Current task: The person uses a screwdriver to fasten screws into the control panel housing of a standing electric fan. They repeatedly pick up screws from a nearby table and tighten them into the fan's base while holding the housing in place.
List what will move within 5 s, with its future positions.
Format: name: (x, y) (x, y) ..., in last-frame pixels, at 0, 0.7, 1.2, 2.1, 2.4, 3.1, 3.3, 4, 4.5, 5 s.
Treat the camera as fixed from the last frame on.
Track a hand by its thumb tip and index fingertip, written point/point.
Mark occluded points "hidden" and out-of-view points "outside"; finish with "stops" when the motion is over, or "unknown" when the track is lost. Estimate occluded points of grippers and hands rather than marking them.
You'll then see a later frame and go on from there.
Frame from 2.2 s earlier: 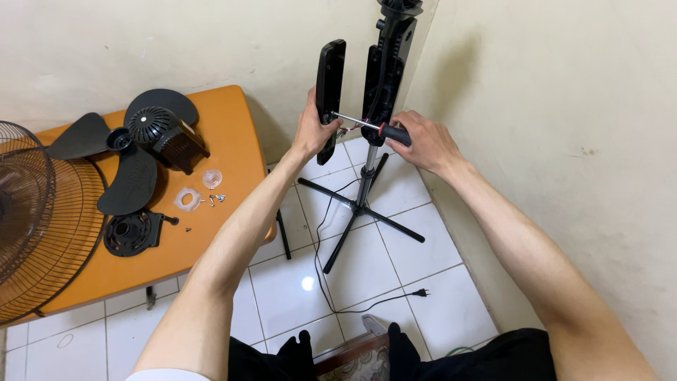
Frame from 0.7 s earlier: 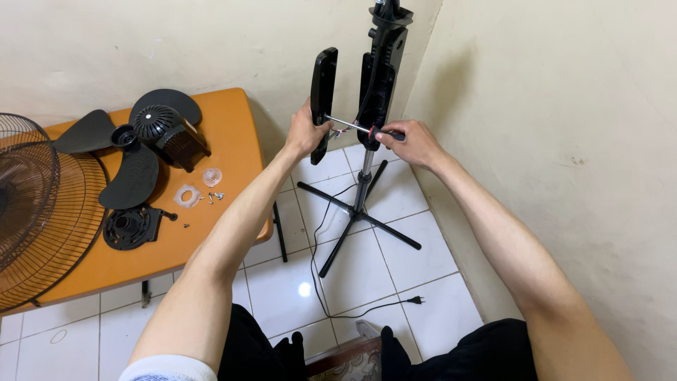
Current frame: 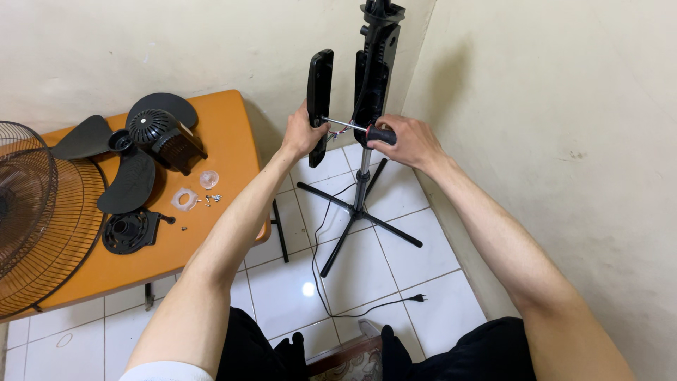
right hand: (372, 145)/(379, 128) (374, 136)/(380, 124) (376, 137)/(384, 143) (372, 154)/(381, 144) (377, 143)/(384, 132) (375, 147)/(377, 139) (374, 148)/(375, 141) (371, 147)/(376, 130) (370, 144)/(376, 133) (368, 143)/(372, 137)

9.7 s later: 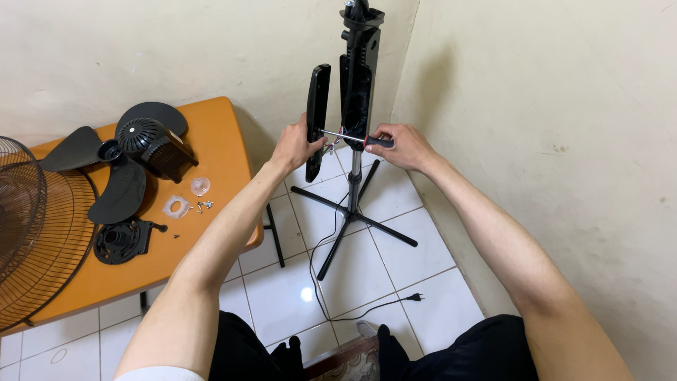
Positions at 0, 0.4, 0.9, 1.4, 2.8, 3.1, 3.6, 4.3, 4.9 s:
left hand: (324, 140)/(310, 121) (323, 138)/(307, 117) (323, 138)/(309, 116) (322, 143)/(312, 128) (314, 134)/(306, 107) (315, 137)/(307, 105) (318, 140)/(313, 104) (316, 138)/(310, 111) (319, 136)/(313, 110)
right hand: (367, 150)/(374, 143) (364, 148)/(372, 137) (363, 150)/(368, 144) (366, 147)/(371, 130) (364, 153)/(366, 138) (364, 155)/(365, 144) (365, 155)/(368, 155) (358, 150)/(360, 150) (367, 149)/(373, 136)

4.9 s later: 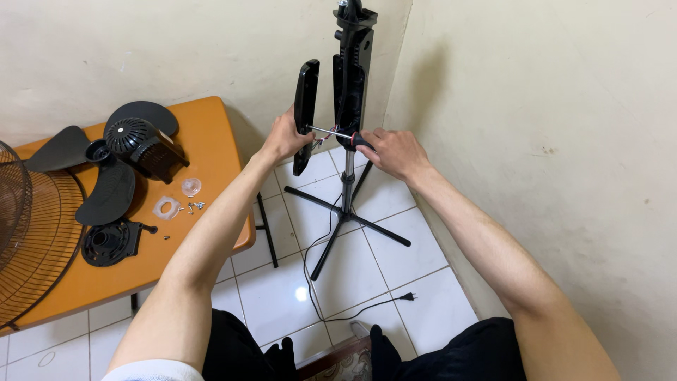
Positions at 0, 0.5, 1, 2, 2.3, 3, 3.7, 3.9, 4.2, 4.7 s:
red and black screwdriver: (347, 137) (350, 147) (374, 148) (364, 156) (362, 156) (365, 155) (363, 157) (365, 149) (358, 132) (301, 128)
black control panel housing: (305, 116) (307, 121) (305, 135) (319, 147) (319, 144) (320, 143) (321, 151) (319, 151) (308, 140) (308, 140)
left hand: (311, 136)/(305, 110) (312, 140)/(309, 110) (321, 145)/(319, 141) (336, 153)/(329, 147) (320, 143)/(323, 141) (327, 151)/(324, 140) (336, 157)/(334, 157) (334, 156)/(321, 155) (319, 149)/(296, 149) (269, 170)/(260, 146)
right hand: (359, 149)/(365, 136) (358, 162)/(368, 157) (355, 160)/(369, 164) (347, 171)/(358, 174) (346, 168)/(354, 164) (348, 167)/(355, 163) (349, 166)/(360, 171) (351, 154)/(363, 150) (350, 139)/(363, 135) (303, 144)/(312, 133)

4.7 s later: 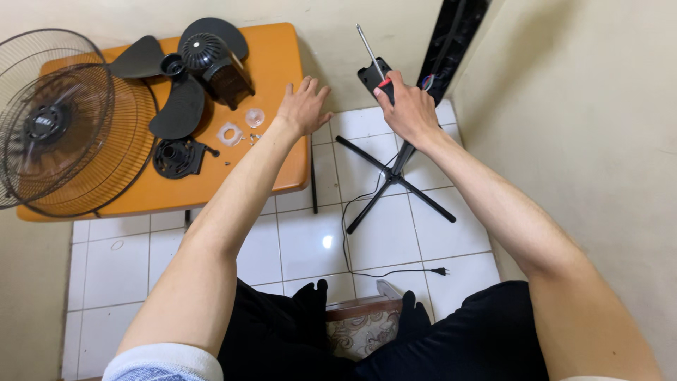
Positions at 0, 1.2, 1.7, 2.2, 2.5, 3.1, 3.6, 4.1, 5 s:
red and black screwdriver: (380, 74) (298, 126) (299, 126) (299, 126) (299, 126) (298, 127) (304, 120) (357, 112) (421, 97)
small silver screw: hidden hidden hidden hidden hidden hidden hidden (320, 61) (405, 36)
left hand: (329, 116)/(324, 87) (263, 139)/(265, 126) (265, 139)/(269, 127) (272, 134)/(275, 132) (275, 138)/(274, 132) (269, 133)/(269, 127) (275, 118)/(269, 110) (321, 60)/(323, 60) (401, 39)/(407, 37)
right hand: (379, 93)/(390, 82) (296, 138)/(303, 122) (297, 137)/(304, 123) (297, 137)/(304, 124) (297, 138)/(304, 124) (298, 139)/(304, 127) (303, 133)/(307, 116) (353, 131)/(360, 112) (417, 122)/(428, 97)

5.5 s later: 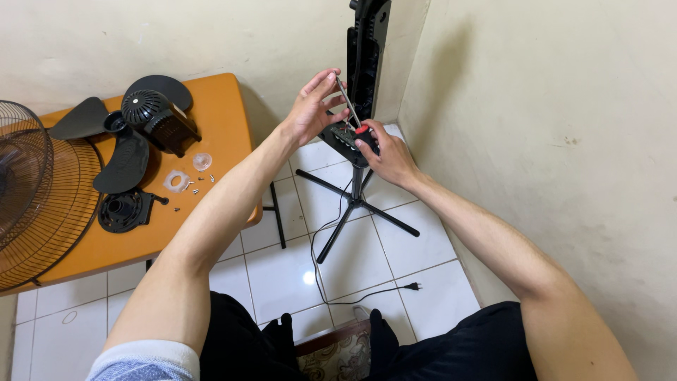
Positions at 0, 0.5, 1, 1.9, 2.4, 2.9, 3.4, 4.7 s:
red and black screwdriver: (358, 123) (361, 121) (360, 123) (368, 110) (380, 124) (389, 133) (383, 148) (381, 146)
black control panel housing: (338, 134) (338, 134) (338, 134) (338, 134) (338, 134) (312, 109) stops
small silver screw: (335, 74) (339, 75) (337, 74) (339, 67) (342, 90) (346, 117) (343, 142) (345, 143)
left hand: (331, 76)/(339, 74) (335, 79)/(341, 77) (333, 74)/(340, 73) (326, 90)/(325, 91) (337, 138)/(334, 154) (340, 141)/(325, 128) (340, 136)/(325, 120) (340, 135)/(321, 120)
right hand: (358, 143)/(364, 121) (360, 142)/(366, 119) (360, 143)/(366, 121) (370, 131)/(375, 110) (392, 145)/(392, 123) (409, 150)/(402, 130) (407, 161)/(398, 147) (403, 156)/(399, 143)

